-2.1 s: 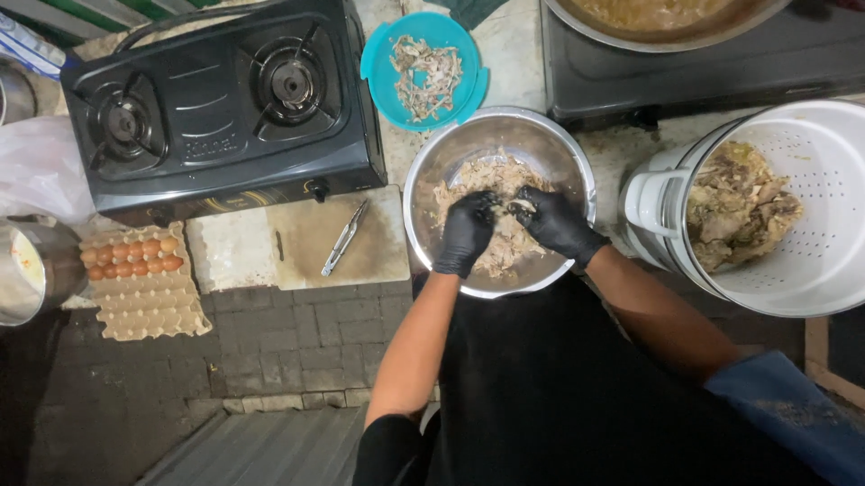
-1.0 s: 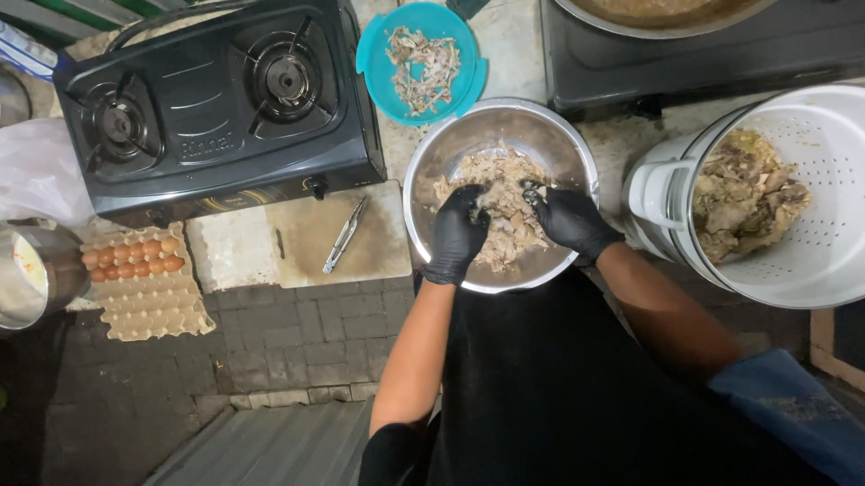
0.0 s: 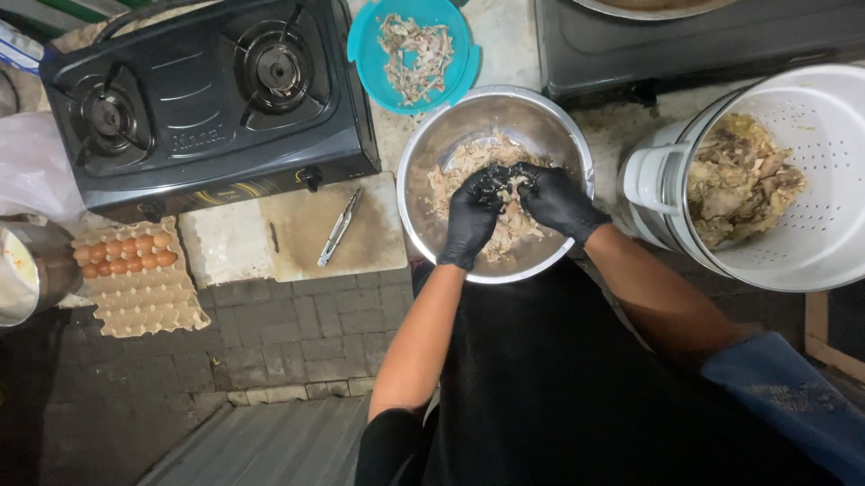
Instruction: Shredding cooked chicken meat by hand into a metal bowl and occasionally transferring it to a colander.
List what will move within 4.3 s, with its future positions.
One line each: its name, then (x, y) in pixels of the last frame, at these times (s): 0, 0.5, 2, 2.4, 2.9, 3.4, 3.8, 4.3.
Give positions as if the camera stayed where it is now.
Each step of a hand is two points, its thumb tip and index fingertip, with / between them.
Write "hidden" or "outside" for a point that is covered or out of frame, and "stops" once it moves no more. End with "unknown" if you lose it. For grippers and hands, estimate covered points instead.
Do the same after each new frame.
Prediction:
cooked chicken piece: (511, 188) (509, 195) (505, 203) (522, 191) (505, 201) (496, 203) (496, 205) (487, 199)
left hand: (496, 194)/(501, 175) (484, 220)/(491, 213) (491, 203)/(498, 188) (481, 202)/(484, 195) (493, 206)/(494, 194) (509, 211)/(501, 194) (505, 210)/(498, 198) (481, 204)/(486, 186)
right hand: (516, 186)/(509, 168) (524, 218)/(525, 190) (506, 206)/(506, 184) (518, 204)/(516, 179) (514, 201)/(511, 188) (506, 215)/(505, 191) (508, 212)/(503, 200) (507, 212)/(501, 184)

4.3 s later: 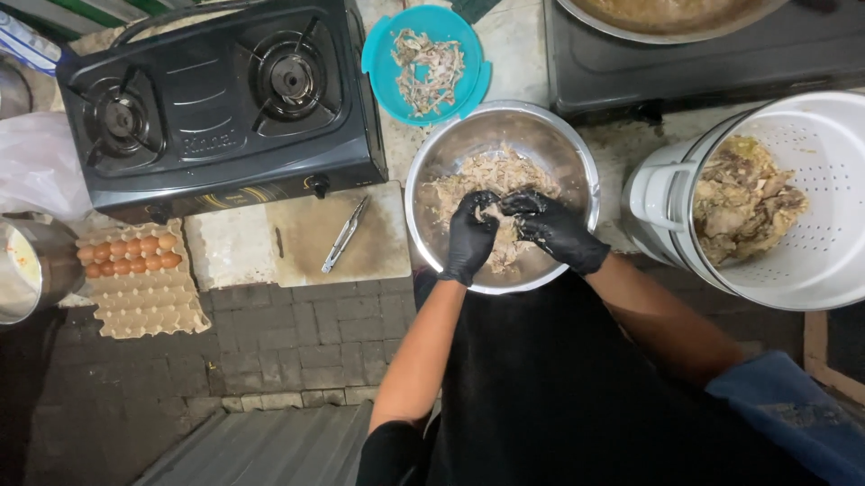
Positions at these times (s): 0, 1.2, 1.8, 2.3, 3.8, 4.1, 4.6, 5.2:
cooked chicken piece: (495, 212) (501, 216) (514, 214) (519, 215) (508, 211) (511, 210) (513, 209) (539, 209)
left hand: (489, 217)/(494, 199) (498, 218)/(488, 210) (504, 218)/(497, 212) (514, 221)/(504, 218) (508, 213)/(503, 211) (493, 220)/(489, 204) (512, 216)/(509, 213) (476, 229)/(480, 212)
right hand: (514, 225)/(508, 198) (493, 229)/(496, 203) (515, 209)/(511, 189) (519, 202)/(517, 194) (518, 213)/(518, 200) (524, 214)/(526, 204) (517, 216)/(519, 212) (540, 225)/(535, 194)

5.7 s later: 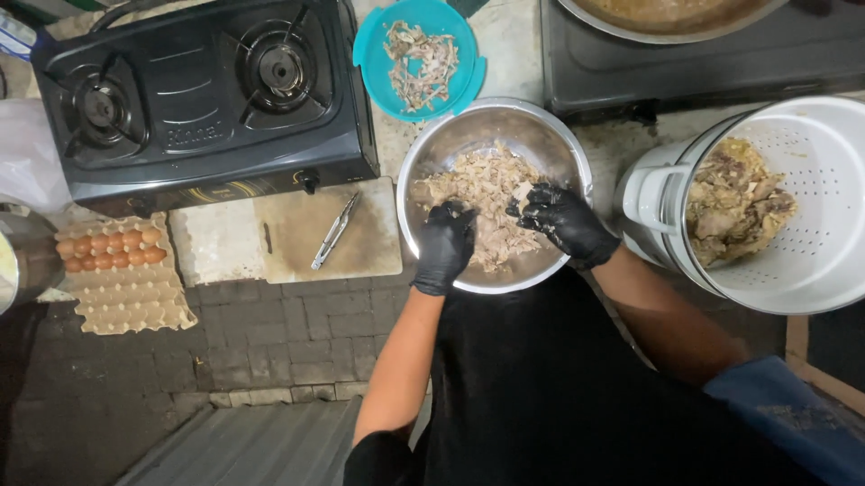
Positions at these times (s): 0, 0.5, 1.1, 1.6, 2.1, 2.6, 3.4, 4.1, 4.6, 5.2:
cooked chicken piece: (522, 193) (509, 195) (527, 189) (511, 190) (483, 225) hidden hidden hidden hidden hidden
left hand: (475, 222)/(478, 212) (502, 210)/(504, 221) (435, 172)/(442, 193) (477, 189)/(483, 193) (465, 220)/(463, 233) (402, 86)/(397, 86) (447, 194)/(438, 181) (466, 186)/(461, 182) (471, 180)/(468, 196) (453, 191)/(451, 212)
right hand: (521, 211)/(518, 196) (510, 220)/(515, 189) (519, 207)/(525, 182) (505, 193)/(508, 186) (497, 215)/(496, 218) (508, 219)/(502, 203) (453, 181)/(471, 186) (489, 190)/(494, 159) (477, 199)/(484, 177) (487, 195)/(480, 176)

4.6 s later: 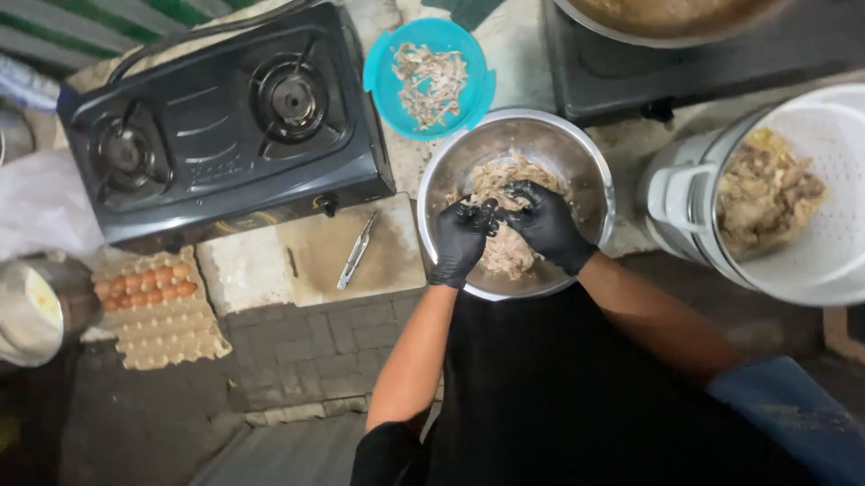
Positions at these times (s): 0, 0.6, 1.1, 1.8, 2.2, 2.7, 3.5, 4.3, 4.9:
left hand: (492, 195)/(490, 210) (474, 206)/(474, 227) (473, 215)/(477, 231) (478, 219)/(483, 228) (473, 214)/(470, 227) (485, 223)/(485, 243) (485, 226)/(473, 237) (479, 223)/(463, 240) (468, 231)/(462, 253)
right hand: (498, 212)/(503, 189) (507, 207)/(499, 189) (521, 223)/(515, 216) (502, 224)/(504, 219) (522, 252)/(509, 227) (493, 226)/(493, 205) (497, 228)/(490, 215) (479, 229)/(480, 220) (521, 152)/(521, 149)

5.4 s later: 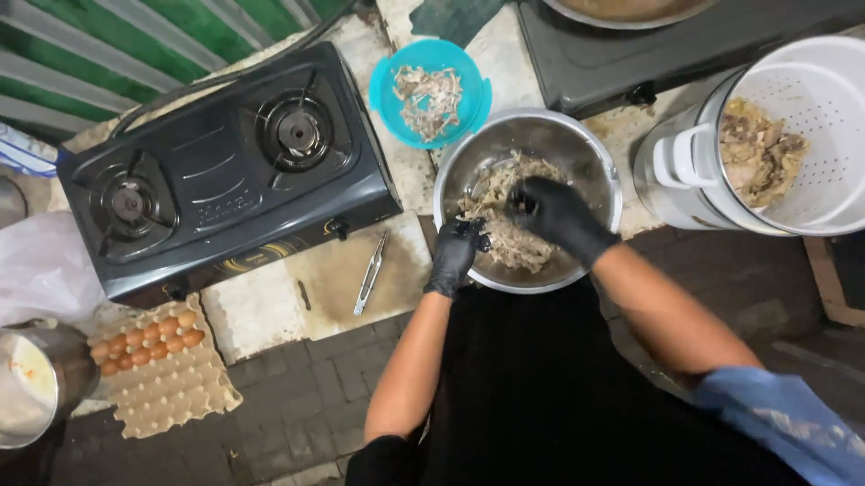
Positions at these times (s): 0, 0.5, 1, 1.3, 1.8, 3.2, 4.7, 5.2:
left hand: (484, 217)/(490, 230) (479, 211)/(473, 203) (490, 223)/(491, 210) (498, 232)/(502, 211) (505, 225)/(490, 200) (491, 221)/(480, 204) (528, 222)/(522, 213) (516, 219)/(518, 211)
right hand: (505, 211)/(512, 191) (509, 211)/(506, 194) (535, 215)/(534, 191) (522, 220)/(530, 192) (523, 224)/(539, 198) (513, 235)/(517, 219) (527, 241)/(524, 217) (512, 244)/(509, 217)

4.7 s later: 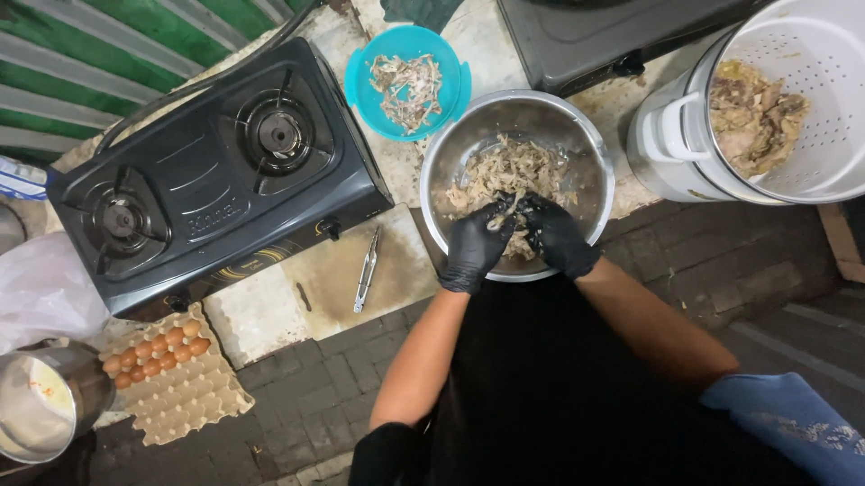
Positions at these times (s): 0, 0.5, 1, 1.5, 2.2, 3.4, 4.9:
left hand: (517, 212)/(510, 203) (504, 209)/(506, 201) (494, 210)/(496, 205) (495, 215)/(496, 208) (495, 213)/(494, 212) (489, 203)/(487, 194) (406, 102)/(406, 87)
right hand: (521, 229)/(516, 204) (505, 233)/(500, 206) (502, 207)/(502, 193) (498, 217)/(502, 203) (501, 209)/(500, 205) (523, 189)/(523, 188) (523, 203)/(519, 192)

